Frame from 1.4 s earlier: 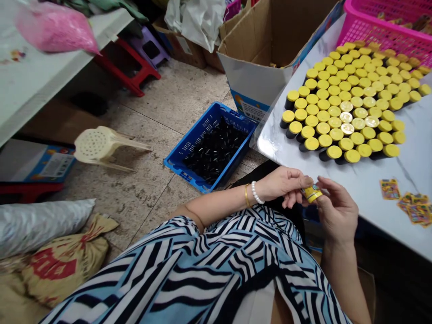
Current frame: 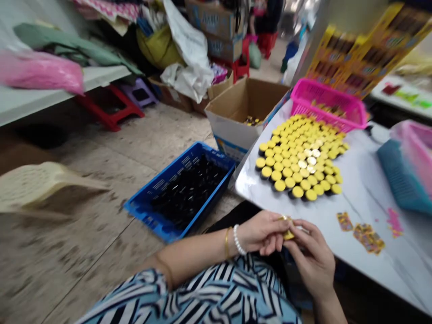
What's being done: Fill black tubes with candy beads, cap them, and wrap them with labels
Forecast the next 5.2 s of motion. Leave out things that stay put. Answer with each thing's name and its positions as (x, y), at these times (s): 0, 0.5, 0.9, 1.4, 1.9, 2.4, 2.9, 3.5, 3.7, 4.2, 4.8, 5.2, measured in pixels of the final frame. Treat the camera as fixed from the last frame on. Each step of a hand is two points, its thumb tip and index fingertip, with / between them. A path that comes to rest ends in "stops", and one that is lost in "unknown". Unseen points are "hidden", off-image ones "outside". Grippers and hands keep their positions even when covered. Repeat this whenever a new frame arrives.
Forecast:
black tube with yellow cap: (288, 231) (359, 95) hidden hidden hidden hidden hidden hidden hidden hidden hidden hidden
colorful yellow label sleeve: (287, 225) (358, 94) hidden hidden hidden hidden hidden hidden hidden hidden hidden hidden
black tube with yellow cap: (310, 196) (310, 196) (310, 196) (310, 196) (310, 196) (310, 196) (310, 196) (310, 196) (310, 196) (320, 217) (303, 220) (303, 220)
colorful yellow label sleeve: (344, 221) (344, 221) (347, 213) (302, 223) (290, 230) (285, 228) (281, 225) (272, 224) (278, 224) (284, 212) (287, 212) (288, 212)
left hand: (294, 217)/(290, 231) (285, 205)/(287, 206) (280, 212)/(278, 220) (301, 224)/(296, 221) (282, 225)/(277, 225) (281, 226)/(277, 224) (279, 223)/(276, 221) (273, 218)/(272, 218) (278, 220)/(277, 218) (282, 207)/(281, 208) (286, 206)/(286, 209) (286, 211)/(288, 209)
right hand: (292, 236)/(292, 222) (378, 96)/(382, 84) (347, 217)/(353, 218) (299, 235)/(302, 227) (292, 227)/(290, 233) (286, 228)/(285, 229) (284, 227)/(282, 231) (293, 215)/(298, 207) (309, 194)/(317, 193) (320, 221)/(328, 211) (303, 222)/(309, 216) (295, 225)/(313, 217)

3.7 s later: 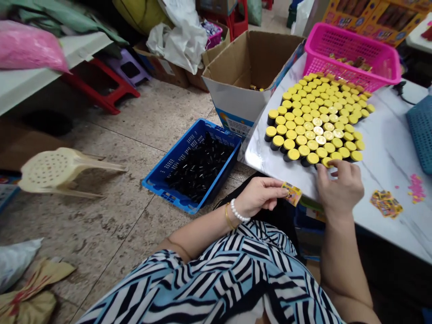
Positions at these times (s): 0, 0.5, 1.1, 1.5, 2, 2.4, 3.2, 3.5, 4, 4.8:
black tube with yellow cap: (326, 164) (335, 186) (319, 189) (318, 189) (307, 193) (302, 190) (295, 190) (298, 195) (307, 189) (308, 190)
colorful yellow label sleeve: (292, 193) (297, 182) (301, 182) (303, 181) (293, 183) (298, 186) (293, 187) (294, 189) (303, 184) (306, 183)
left hand: (291, 190)/(289, 189) (295, 178)/(293, 179) (299, 177)/(299, 180) (300, 181)/(300, 180) (304, 197)/(301, 179) (303, 198)/(304, 180) (301, 193)/(301, 187) (305, 193)/(303, 189) (316, 185)/(309, 193) (315, 178)/(311, 196)
right hand: (323, 165)/(332, 163) (334, 191)/(344, 180) (318, 191)/(324, 186) (308, 195)/(329, 186) (302, 201)/(318, 190) (306, 204)/(314, 192) (298, 197)/(299, 186) (302, 201)/(306, 192) (311, 196)/(318, 191) (311, 200)/(314, 190)

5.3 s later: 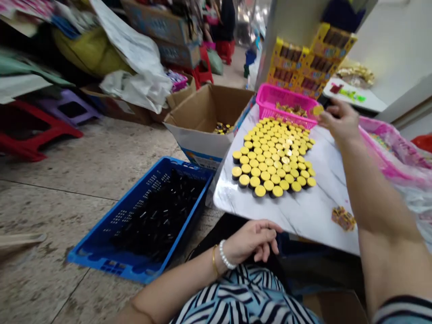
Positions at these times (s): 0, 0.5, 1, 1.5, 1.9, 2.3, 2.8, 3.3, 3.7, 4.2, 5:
black tube with yellow cap: (277, 192) (277, 192) (277, 192) (277, 192) (277, 192) (277, 192) (277, 192) (277, 192) (288, 210) (281, 227) (279, 227)
colorful yellow label sleeve: hidden (346, 220) (298, 228) (282, 236) (281, 242) (279, 237) (271, 234) (255, 225) (256, 222) (264, 222) (264, 222)
left hand: (278, 233)/(280, 234) (282, 240)/(282, 245) (301, 234)/(293, 231) (276, 237)/(271, 231) (276, 245)/(274, 242) (278, 246)/(271, 237) (274, 244)/(269, 234) (256, 225)/(255, 225) (255, 218)/(255, 219) (262, 216)/(262, 218) (263, 218)/(262, 222)
right hand: (321, 107)/(334, 96) (348, 220)/(350, 222) (300, 240)/(302, 235) (289, 230)/(286, 237) (290, 233)/(284, 239) (288, 233)/(285, 240) (275, 237)/(273, 238) (273, 205)/(282, 198) (287, 215)/(293, 201) (286, 229)/(287, 217) (277, 235)/(286, 221)

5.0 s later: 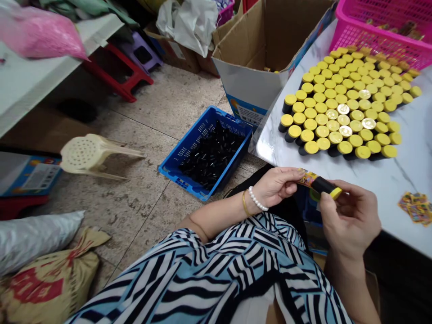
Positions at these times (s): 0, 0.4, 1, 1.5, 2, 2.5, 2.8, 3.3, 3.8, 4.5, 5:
black tube with yellow cap: (326, 187) (334, 189) (326, 188) (322, 192) (335, 197) (327, 195) (320, 192) (311, 188) (301, 184) (312, 184) (314, 189)
colorful yellow label sleeve: (307, 178) (307, 179) (309, 178) (306, 179) (315, 184) (314, 184) (313, 187) (305, 182) (297, 177) (310, 180) (314, 182)
left hand: (308, 174)/(305, 178) (308, 171)/(303, 176) (309, 171)/(305, 176) (305, 173)/(304, 177) (308, 178)/(306, 174) (325, 200)/(324, 186) (324, 198)/(324, 185) (313, 191)/(307, 192) (308, 187)/(304, 192) (320, 174)/(310, 188) (323, 173)/(314, 190)
right hand: (320, 194)/(338, 184) (340, 192)/(343, 185) (324, 195)/(337, 185) (314, 203)/(331, 189) (328, 207)/(345, 193) (323, 206)/(339, 191) (320, 200)/(333, 189) unknown

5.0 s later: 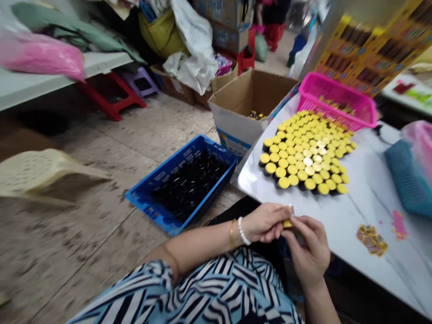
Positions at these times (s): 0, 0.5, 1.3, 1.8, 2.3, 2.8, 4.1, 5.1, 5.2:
black tube with yellow cap: (288, 221) (375, 96) hidden hidden hidden hidden hidden hidden hidden
colorful yellow label sleeve: (288, 214) (375, 97) hidden hidden hidden hidden hidden hidden hidden
black tube with yellow cap: (283, 184) (283, 184) (283, 184) (283, 184) (283, 184) (283, 184) (292, 208) (281, 217) (280, 216)
colorful yellow label sleeve: hidden hidden (337, 228) (292, 220) (285, 221) (280, 212) (274, 201) (272, 210) (273, 211)
left hand: (294, 206)/(289, 222) (290, 207)/(293, 210) (315, 229)/(306, 229) (286, 223)/(279, 210) (277, 221)/(276, 216) (277, 219)/(274, 211) (273, 198)/(271, 199) (279, 220)/(283, 207) (281, 222)/(284, 208)
right hand: (290, 230)/(293, 220) (416, 102)/outside (343, 238)/(345, 234) (291, 224)/(289, 231) (286, 226)/(282, 232) (278, 220)/(278, 227) (290, 212)/(295, 201) (280, 224)/(287, 208) (282, 224)/(287, 208)

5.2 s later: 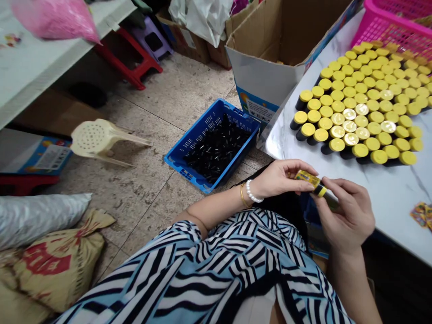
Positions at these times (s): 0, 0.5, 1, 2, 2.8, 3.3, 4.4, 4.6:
black tube with yellow cap: (315, 185) (314, 186) (319, 191) outside hidden hidden hidden hidden
colorful yellow label sleeve: (308, 179) (310, 181) (314, 182) outside hidden hidden hidden hidden
colorful yellow label sleeve: hidden hidden hidden hidden (431, 218) (310, 194) (297, 177) (296, 173)
left hand: (320, 192)/(320, 177) (321, 190)/(319, 178) (333, 185)/(324, 183) (332, 166)/(323, 166) (350, 187)/(333, 192) (318, 188)/(310, 185) (299, 175)/(293, 177) (292, 170)/(290, 173)
right hand: (315, 193)/(328, 177) (315, 198)/(327, 186) (324, 194)/(328, 188) outside (424, 225)/(431, 224) (319, 196)/(325, 185) (322, 154)/(337, 146) (323, 152)/(338, 148)

